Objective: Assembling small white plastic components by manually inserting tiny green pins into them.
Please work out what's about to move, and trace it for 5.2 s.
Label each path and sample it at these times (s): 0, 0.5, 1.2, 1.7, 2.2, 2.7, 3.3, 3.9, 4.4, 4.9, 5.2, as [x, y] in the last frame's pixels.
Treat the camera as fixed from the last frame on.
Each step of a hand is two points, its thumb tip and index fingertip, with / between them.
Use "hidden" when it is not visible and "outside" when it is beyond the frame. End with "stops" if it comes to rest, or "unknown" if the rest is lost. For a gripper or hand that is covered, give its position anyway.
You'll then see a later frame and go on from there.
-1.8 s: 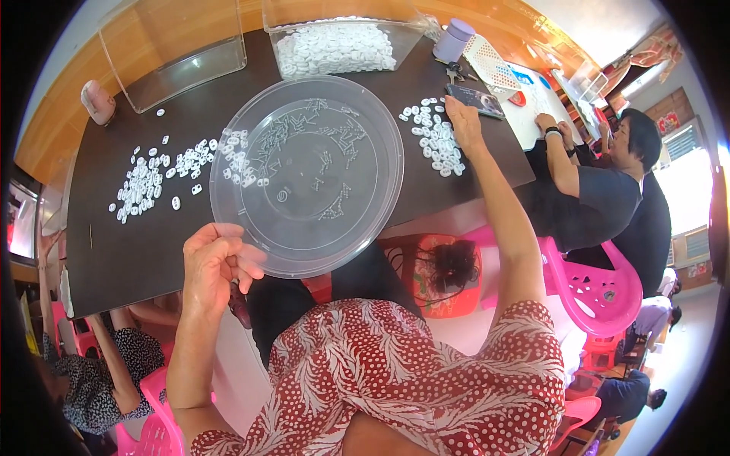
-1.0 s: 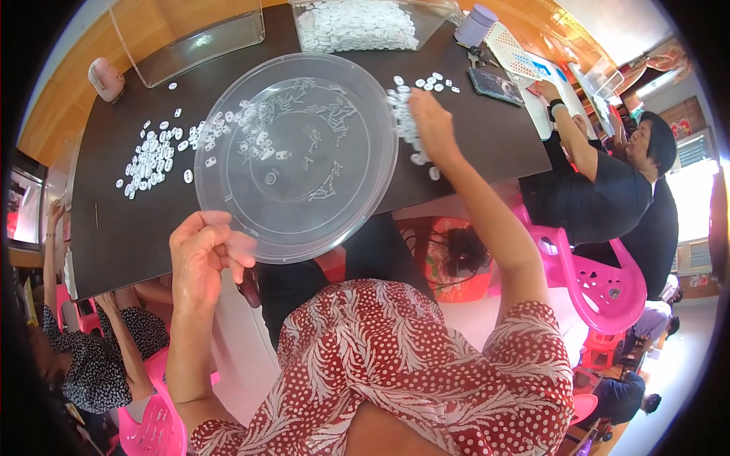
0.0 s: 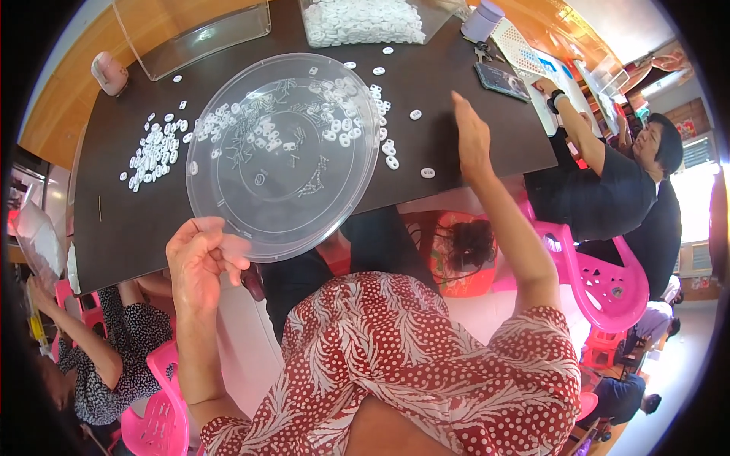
clear round plastic dish of green pins: [283, 157] [276, 156] [286, 145] [384, 90] [469, 78] [459, 80] [440, 83] stops
pile of white oval plastic pieces: [352, 113] [347, 111] [343, 118] [339, 118] [333, 111] [319, 118] [324, 115] [332, 110] [315, 109] [293, 122] [283, 124]
left hand: [211, 232]/[220, 223] [208, 235]/[216, 227] [211, 220]/[218, 218] [301, 132]/[305, 142] [421, 95]/[422, 106] [431, 88]/[435, 105] [369, 193]/[381, 178] [392, 209]/[401, 172] [365, 158]/[359, 137] [382, 201]/[393, 159] [362, 182]/[360, 141]
right hand: [463, 102]/[452, 96] [390, 83]/[389, 75] [357, 67]/[354, 67] [352, 66]/[355, 63] [361, 78]/[364, 72] [356, 132]/[359, 101] [353, 103]/[361, 90] [338, 52]/[345, 45] [299, 84]/[296, 73] [266, 74]/[267, 64] [267, 83]/[266, 86]

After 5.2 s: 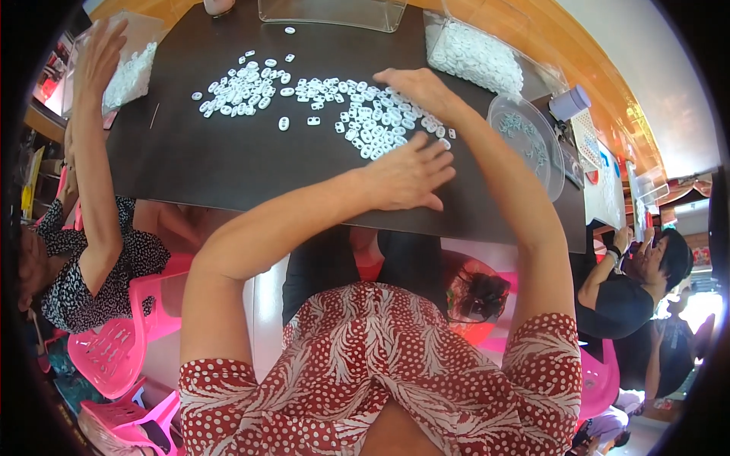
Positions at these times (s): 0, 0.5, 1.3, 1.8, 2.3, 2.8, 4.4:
clear round plastic dish of green pins: [526, 147] [526, 147] [526, 147] [526, 147] [526, 147] [521, 152] [484, 151]
single white oval plastic piece: hidden hidden hidden hidden hidden [339, 132] [349, 177]
left hand: [436, 206]/[447, 170] [407, 194]/[415, 156] [342, 208]/[349, 183] [334, 133]/[335, 121] [346, 133]/[348, 133] [334, 136]/[337, 131] [344, 170]/[347, 168]
right hand: [388, 79]/[380, 79] [438, 114]/[452, 102] [429, 110]/[432, 98] [451, 152]/[449, 138] [440, 169]/[435, 160] [492, 177]/[492, 171] [444, 153]/[447, 152]

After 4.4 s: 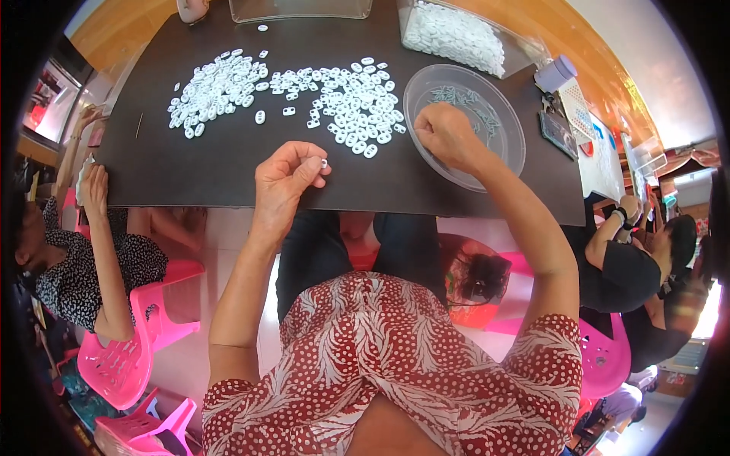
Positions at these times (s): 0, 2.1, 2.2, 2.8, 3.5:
left hand: [318, 158]/[322, 155] [452, 128]/[451, 128] [452, 128]/[452, 128] [461, 122]/[458, 123] [381, 143]/[373, 148]
right hand: [423, 131]/[426, 130] [460, 127]/[464, 117] [461, 127]/[464, 117] [478, 119]/[478, 109] [393, 139]/[389, 129]

